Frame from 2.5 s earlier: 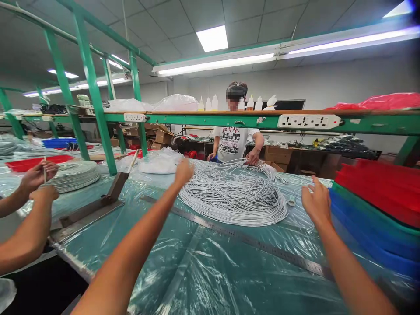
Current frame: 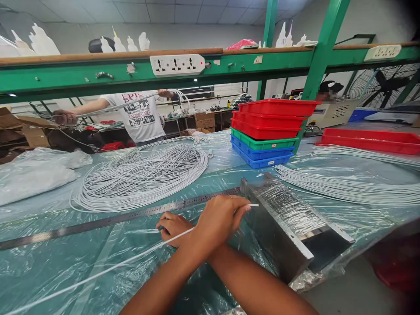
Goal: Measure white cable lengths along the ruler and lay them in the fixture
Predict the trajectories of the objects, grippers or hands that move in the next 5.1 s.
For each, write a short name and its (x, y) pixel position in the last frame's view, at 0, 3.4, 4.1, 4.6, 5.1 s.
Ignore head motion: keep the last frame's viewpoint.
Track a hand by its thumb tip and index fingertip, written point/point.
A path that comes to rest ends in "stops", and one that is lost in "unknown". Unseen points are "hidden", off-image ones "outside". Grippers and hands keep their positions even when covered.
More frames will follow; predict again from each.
white cable: (128, 262) (165, 244) (141, 198) hidden hidden
right hand: (162, 232)/(156, 231) (202, 179)/(204, 178) (219, 154)/(220, 154) (180, 184)/(181, 180) (153, 239)/(143, 241)

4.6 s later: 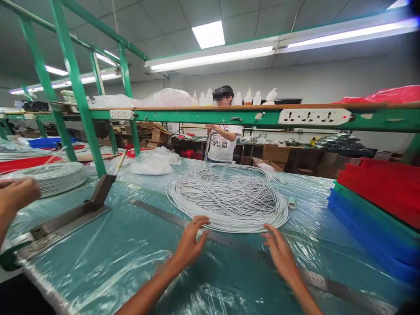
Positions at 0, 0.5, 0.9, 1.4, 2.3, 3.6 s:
white cable: hidden (55, 218) (116, 302) outside outside outside
left hand: (205, 226)/(208, 221) (143, 281)/(155, 265) outside outside outside outside
right hand: (266, 230)/(263, 222) (234, 280)/(223, 274) (232, 279)/(224, 268) (228, 275)/(223, 267) (232, 278)/(225, 267) (229, 267)/(225, 273)

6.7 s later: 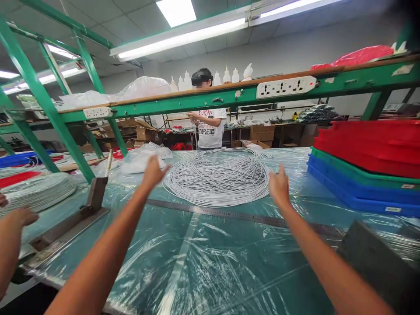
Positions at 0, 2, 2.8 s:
white cable: hidden (269, 248) (278, 261)
right hand: (269, 171)/(270, 163) (240, 229)/(232, 215) (240, 229)/(232, 217)

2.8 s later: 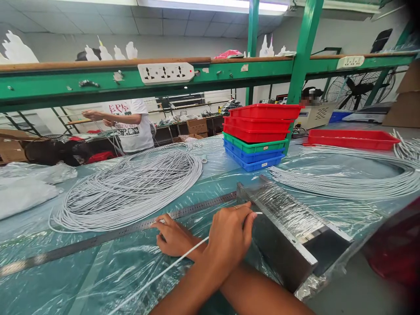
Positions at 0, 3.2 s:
white cable: (177, 262) (107, 290)
left hand: (251, 215)/(255, 219) (258, 226)/(253, 222)
right hand: (159, 238)/(148, 229) (119, 280)/(119, 302)

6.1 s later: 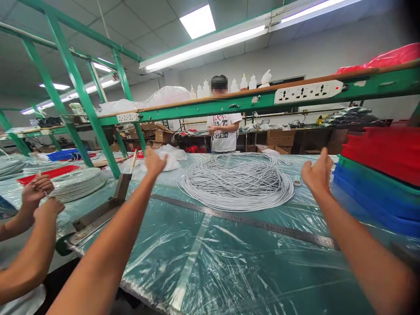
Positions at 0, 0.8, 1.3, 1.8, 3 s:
white cable: hidden (97, 228) (149, 270) (279, 247) (317, 267)
right hand: (306, 156)/(313, 145) (255, 238)/(243, 227) (253, 238)/(242, 226) unknown

